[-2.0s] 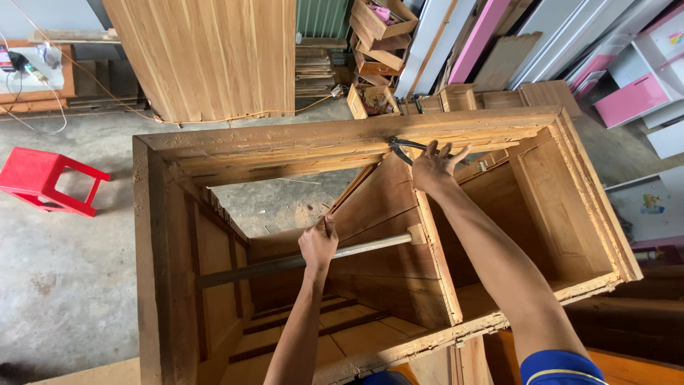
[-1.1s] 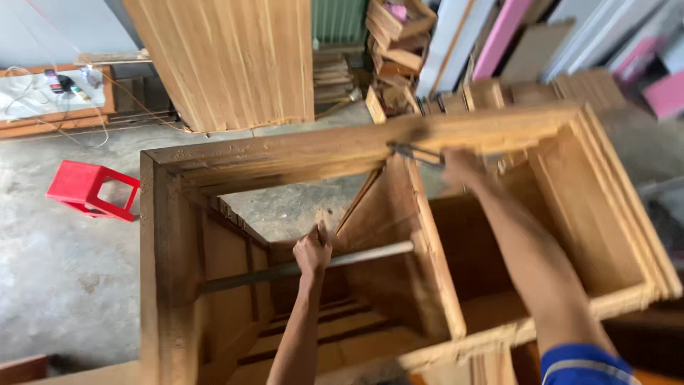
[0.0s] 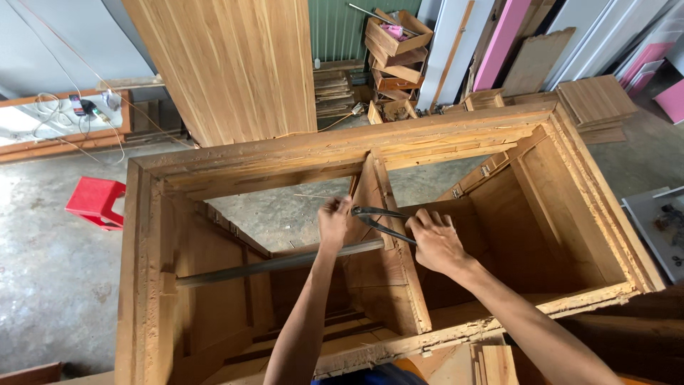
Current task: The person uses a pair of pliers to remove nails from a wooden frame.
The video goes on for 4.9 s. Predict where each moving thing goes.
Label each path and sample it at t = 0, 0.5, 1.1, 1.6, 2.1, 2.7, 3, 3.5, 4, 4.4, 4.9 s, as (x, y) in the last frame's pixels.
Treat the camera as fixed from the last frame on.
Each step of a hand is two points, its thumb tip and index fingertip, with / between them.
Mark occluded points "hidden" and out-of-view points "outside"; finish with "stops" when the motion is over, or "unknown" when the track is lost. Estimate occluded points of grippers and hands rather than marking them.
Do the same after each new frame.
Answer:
dark metal pincer pliers: (384, 221) (406, 147) (391, 136) (399, 145) (401, 161) (405, 233) (430, 238) (496, 195) (522, 147) (512, 145) (493, 162)
left hand: (349, 195)/(349, 206) (264, 229)/(267, 246) (238, 240)/(248, 265) (241, 239)/(249, 264) (242, 238)/(252, 264) (370, 204)/(366, 218) (395, 214)/(395, 220) (387, 209)/(387, 219) (392, 206)/(394, 231) stops
right hand: (423, 244)/(413, 230) (436, 153)/(435, 154) (415, 134)/(426, 136) (417, 149)/(425, 132) (421, 188)/(419, 174) (436, 258)/(432, 240) (468, 261)/(457, 252) (511, 219)/(506, 209) (519, 166)/(527, 164) (524, 166)/(529, 157) (500, 194)/(502, 188)

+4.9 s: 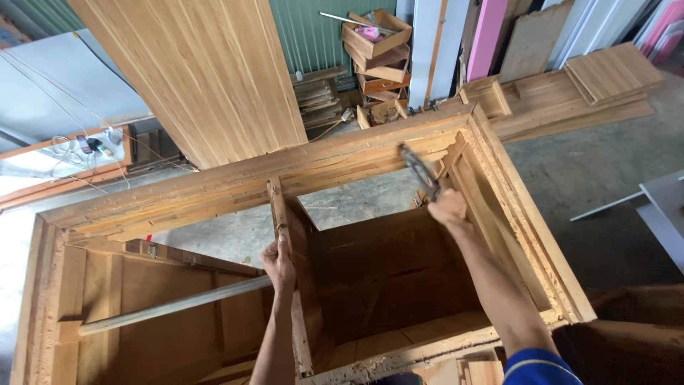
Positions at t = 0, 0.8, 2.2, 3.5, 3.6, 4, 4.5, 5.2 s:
dark metal pincer pliers: (420, 171) (382, 241) (418, 155) (413, 227) (446, 207) (462, 146) (450, 142) (454, 142)
left hand: (278, 233)/(286, 258) (347, 216)/(352, 224) (280, 224)/(289, 247) (318, 204)/(321, 215) (299, 212)/(301, 222) (265, 229)/(276, 256) (269, 232)/(282, 257) (269, 234)/(281, 257)
right hand: (430, 205)/(434, 198) (421, 268)/(412, 255) (433, 173)/(438, 177) (430, 242)/(427, 215) (450, 215)/(456, 196) (476, 166)/(481, 156) (464, 164)/(473, 154) (465, 161)/(469, 158)

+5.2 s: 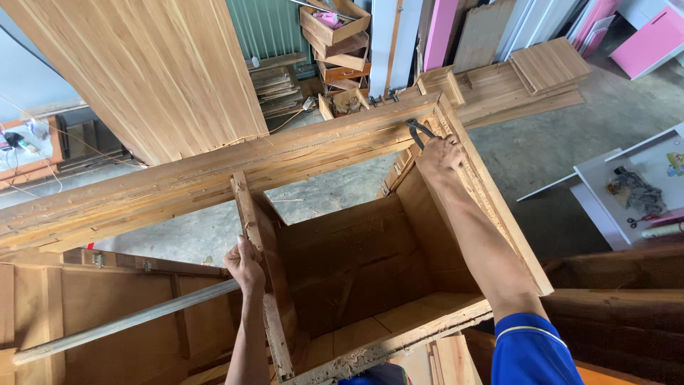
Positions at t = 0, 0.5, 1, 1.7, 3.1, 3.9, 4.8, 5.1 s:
dark metal pincer pliers: (421, 134) (431, 132) (436, 128) (436, 123) (399, 146) (377, 185) (388, 309) (457, 266)
left hand: (236, 237)/(251, 261) (235, 237)/(249, 263) (232, 238)/(249, 263) (234, 240)/(249, 266) (241, 241)/(251, 264) (252, 230)/(269, 236) (365, 261)/(363, 275) (305, 254)/(303, 259)
right hand: (433, 152)/(436, 150) (456, 148)/(458, 144) (465, 137)/(458, 131) (467, 123)/(463, 123) (384, 165)/(383, 162) (365, 205)/(364, 212) (428, 360)/(412, 337) (496, 293)/(487, 280)

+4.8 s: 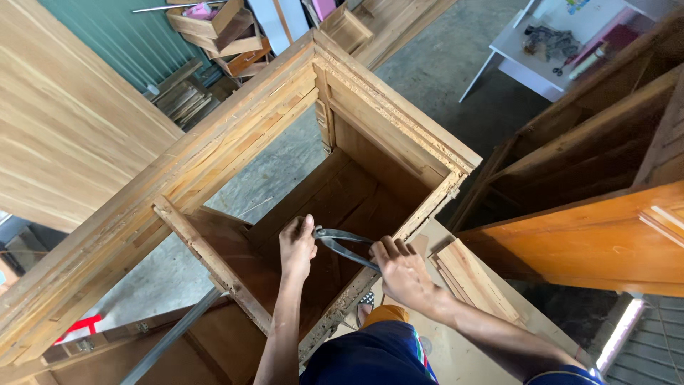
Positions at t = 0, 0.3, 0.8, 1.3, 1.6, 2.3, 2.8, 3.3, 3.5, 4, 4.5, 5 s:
dark metal pincer pliers: (347, 244) (385, 177) (392, 93) (386, 222) (383, 268) (450, 184) (416, 89) (401, 95) (396, 101) (395, 88) (387, 90) (356, 139)
left hand: (311, 215)/(315, 227) (253, 236)/(254, 241) (206, 260)/(222, 284) (322, 212)/(348, 208) (339, 228)/(359, 240) (278, 252)/(304, 250) (204, 259)/(222, 284) (207, 259)/(225, 288) (202, 264)/(223, 286) (205, 261)/(220, 290) (208, 260)/(224, 288) (256, 234)/(272, 236)
right hand: (398, 268)/(378, 257) (423, 183)/(415, 176) (433, 87)/(421, 81) (431, 263)/(406, 251) (435, 303)/(401, 275) (542, 136)/(518, 134) (443, 40)/(413, 54) (414, 100)/(387, 73) (409, 107)/(384, 88) (396, 64)/(382, 60) (368, 54)/(364, 46) (355, 80)/(350, 84)

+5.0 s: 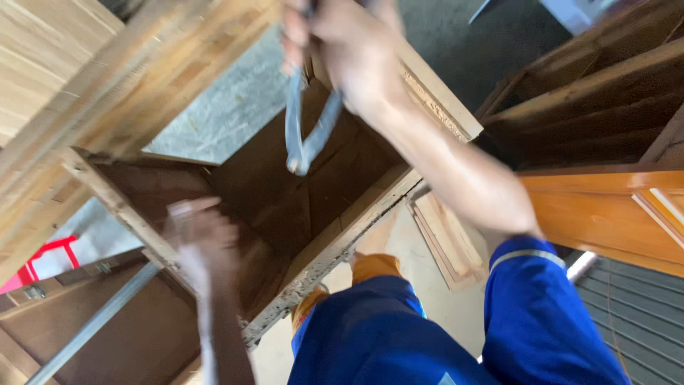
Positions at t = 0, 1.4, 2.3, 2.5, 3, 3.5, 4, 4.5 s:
dark metal pincer pliers: (309, 118) outside (367, 2) outside outside outside (403, 54) (414, 65)
left hand: (193, 213)/(214, 214) (136, 210)/(145, 230) (121, 225)/(149, 246) (122, 227)/(152, 249) (122, 228)/(154, 247) (137, 199)/(156, 225) (345, 52)/(372, 74) (396, 37)/(409, 72)
right hand: (310, 18)/(300, 26) outside outside outside outside outside (411, 60)/(412, 68) (424, 98)/(416, 80)

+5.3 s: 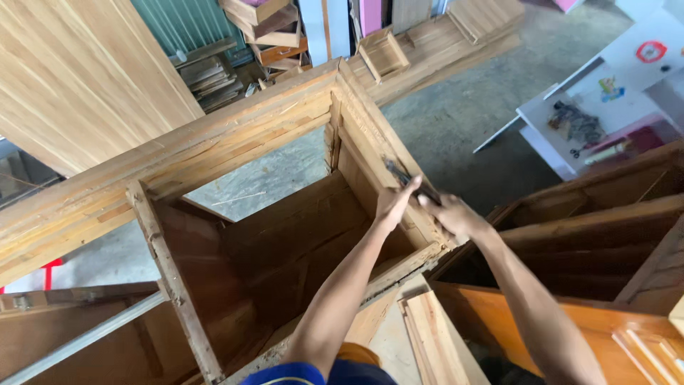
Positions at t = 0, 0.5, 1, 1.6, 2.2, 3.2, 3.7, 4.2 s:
dark metal pincer pliers: (411, 183) (408, 218) (399, 213) (376, 230) (369, 244) (338, 251) (362, 195) (382, 96)
left hand: (420, 176)/(417, 201) (345, 167)/(372, 169) (319, 181)/(341, 164) (312, 180)/(334, 171) (309, 183)/(330, 178) (281, 203)/(297, 208) (215, 208)/(227, 224) (132, 253)/(153, 278)
right hand: (422, 198)/(426, 208) (420, 252)/(428, 224) (426, 247)/(422, 242) (412, 242)/(407, 242) (424, 274)/(378, 260) (381, 307)/(345, 277) (395, 239)/(370, 214) (430, 89)/(391, 79)

